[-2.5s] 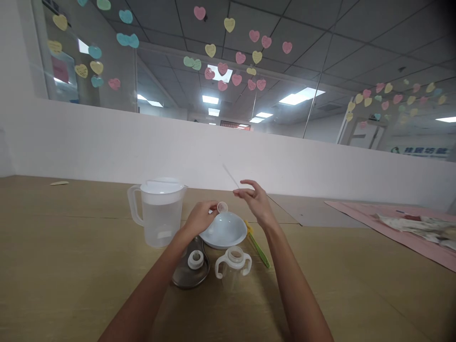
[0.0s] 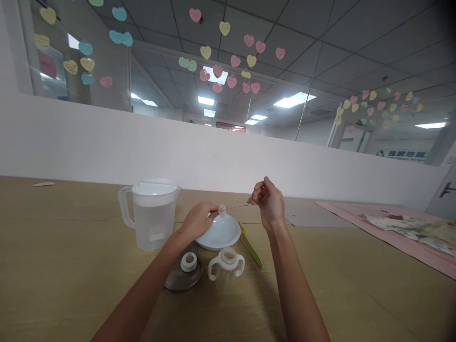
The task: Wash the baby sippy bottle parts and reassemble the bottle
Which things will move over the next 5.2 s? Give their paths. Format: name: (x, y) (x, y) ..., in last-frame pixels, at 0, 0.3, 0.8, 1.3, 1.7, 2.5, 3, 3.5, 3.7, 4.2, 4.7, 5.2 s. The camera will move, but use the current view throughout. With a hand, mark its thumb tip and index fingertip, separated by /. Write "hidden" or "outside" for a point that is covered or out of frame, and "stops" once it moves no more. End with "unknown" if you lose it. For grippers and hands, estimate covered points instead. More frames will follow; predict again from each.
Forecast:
thin wire straw brush: (242, 206) (240, 209) (245, 209) (232, 196) (236, 197) (229, 197) (241, 197) (251, 196) (300, 199) (265, 204) (214, 234) (214, 234)
clear silicone nipple: (222, 210) (222, 211) (225, 211) (216, 204) (218, 203) (222, 199) (228, 203) (224, 206) (202, 196) (217, 199) stops
left hand: (220, 212)/(224, 217) (220, 212)/(224, 216) (223, 212)/(226, 216) (214, 207)/(217, 213) (217, 205)/(220, 212) (219, 204)/(223, 210) (222, 207)/(227, 215) (218, 211)/(222, 220) (200, 200)/(202, 207) (213, 202)/(215, 209) (215, 203)/(216, 209) (221, 206)/(215, 208)
right hand: (265, 177)/(256, 189) (259, 179)/(253, 192) (260, 179)/(252, 194) (248, 187)/(244, 194) (247, 183)/(241, 195) (226, 193)/(220, 198) (247, 183)/(239, 193) (272, 180)/(262, 189) (317, 190)/(302, 194) (277, 190)/(270, 196) (243, 214)/(243, 211) (219, 208)/(214, 204)

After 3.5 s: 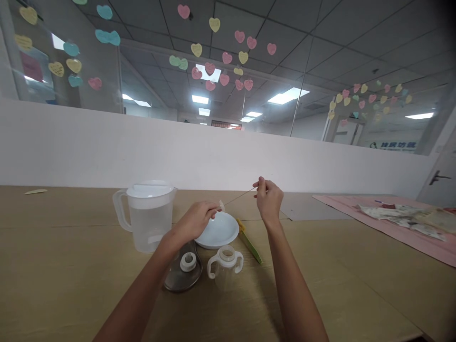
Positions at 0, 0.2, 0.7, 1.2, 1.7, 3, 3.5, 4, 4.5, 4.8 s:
thin wire straw brush: (242, 195) (293, 195) (258, 201) (216, 217) stops
clear silicone nipple: (221, 205) (198, 196) (213, 198) (213, 199) (214, 200) (220, 207) (220, 218) (216, 215) (215, 202) (212, 201)
weighted sippy straw: hidden hidden (207, 219) (208, 219) (214, 222) (224, 225) (224, 247) (220, 275) stops
white screw collar ring: (188, 261) (188, 261) (188, 261) (188, 261) (188, 261) hidden (198, 230) (215, 221) (216, 209) (213, 211)
left hand: (215, 211)/(219, 219) (196, 200)/(198, 207) (209, 202)/(212, 208) (212, 202)/(213, 208) (217, 206)/(212, 207) unknown
right hand: (267, 177)/(258, 187) (312, 185)/(297, 189) (273, 187)/(267, 193) (241, 211)/(241, 209) (216, 207)/(210, 204) (225, 213)/(220, 212) (223, 229)/(214, 227) (217, 236)/(209, 215) (206, 209)/(207, 182) (205, 207)/(208, 185)

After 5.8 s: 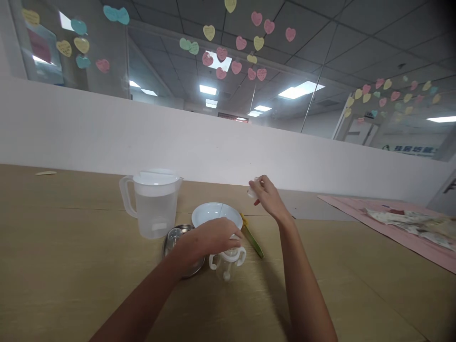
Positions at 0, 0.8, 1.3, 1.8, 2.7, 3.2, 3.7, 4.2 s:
clear silicone nipple: (253, 188) (248, 225) (248, 224) (247, 226) (248, 225) (239, 229) (232, 229) (224, 230)
weighted sippy straw: (227, 270) (229, 270) (232, 272) (231, 275) (231, 274) (226, 263) (223, 262) (222, 260)
white screw collar ring: (252, 193) (248, 233) (247, 232) (246, 233) (247, 232) (239, 236) (230, 236) (223, 238)
clear sippy bottle with white handles: (228, 260) (228, 260) (229, 262) (229, 263) (229, 263) (224, 254) (222, 252) (222, 250)
left hand: (236, 245)/(241, 248) (232, 252)/(235, 251) (235, 257)/(239, 248) (236, 254)/(242, 252) (234, 257)/(237, 257) (231, 245)/(237, 225) (230, 246)/(233, 220) (220, 255)/(223, 239)
right hand: (252, 182)/(255, 187) (246, 229)/(246, 227) (249, 229)/(248, 225) (249, 229)/(248, 227) (253, 229)/(253, 226) (241, 233)/(243, 229) (235, 232)/(233, 228) (227, 230)/(223, 232)

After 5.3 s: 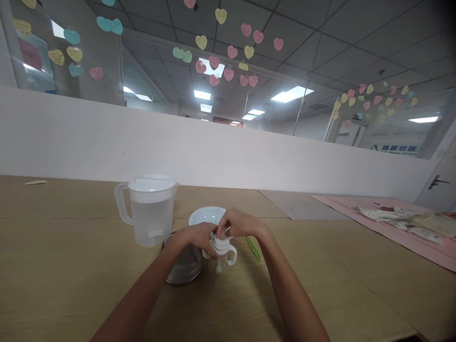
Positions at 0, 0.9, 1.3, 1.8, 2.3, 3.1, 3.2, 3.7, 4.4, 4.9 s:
left hand: (217, 259)/(220, 245) (216, 261)/(220, 246) (216, 262)/(219, 246) (199, 253)/(208, 235) unknown
right hand: (229, 234)/(217, 238) (223, 238)/(219, 234) (219, 234)/(218, 232) (219, 238)/(219, 236) (216, 237)/(222, 237) (228, 251)/(231, 237) (227, 251)/(233, 239) (232, 247)/(226, 222) (218, 236)/(215, 218) (227, 229)/(223, 218)

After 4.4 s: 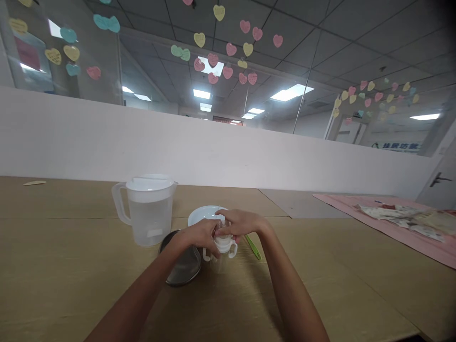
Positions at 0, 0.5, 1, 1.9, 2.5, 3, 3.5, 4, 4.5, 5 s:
clear silicone nipple: (224, 232) (224, 232) (225, 232) (225, 235) (226, 231) (236, 190) (255, 181) (224, 199) (225, 199) hidden
weighted sippy straw: hidden hidden hidden (217, 259) (219, 261) (221, 216) (214, 223) hidden hidden hidden
white screw collar ring: (224, 241) (223, 241) (224, 240) (224, 244) (224, 239) (232, 194) (251, 184) (221, 204) (222, 203) (214, 216)
left hand: (219, 257)/(223, 236) (218, 257)/(220, 240) (217, 259)/(226, 244) (217, 257)/(219, 247) (216, 258)/(221, 247) (226, 218)/(229, 205) (216, 224)/(217, 226) (229, 211)/(229, 194) (228, 211)/(230, 200) (219, 223)/(219, 213)
right hand: (216, 235)/(214, 216) (227, 228)/(222, 216) (227, 225)/(231, 234) (230, 236)/(222, 241) (231, 226)/(223, 230) (244, 189)/(238, 185) (262, 181)/(257, 177) (224, 195)/(224, 193) (223, 194)/(218, 204) unknown

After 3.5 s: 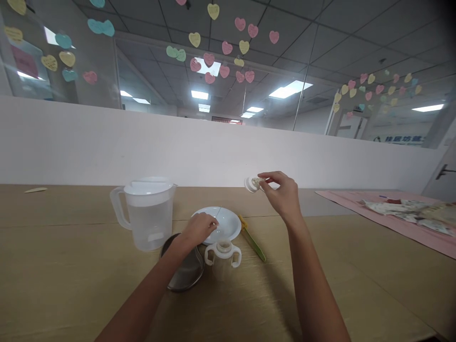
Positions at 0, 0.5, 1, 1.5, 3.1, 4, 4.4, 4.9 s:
translucent plastic pitcher: (150, 213) (150, 213) (150, 213) (150, 213) (166, 202) (181, 190) stops
clear silicone nipple: (256, 181) (225, 201) (226, 201) hidden hidden hidden hidden hidden
white screw collar ring: (252, 184) (221, 206) (223, 205) (215, 219) (216, 234) stops
green bottle brush with yellow sponge: (253, 239) (253, 239) (253, 239) (253, 239) (253, 239) (250, 228) (254, 219) (256, 222)
left hand: (217, 227)/(218, 228) (230, 213)/(230, 196) (229, 213)/(231, 202) (220, 225)/(220, 215) (184, 188)/(170, 169) (201, 194)/(194, 170) (201, 197)/(197, 173) (203, 198)/(199, 174)
right hand: (263, 182)/(258, 177) (225, 197)/(224, 195) (223, 196)/(218, 206) unknown

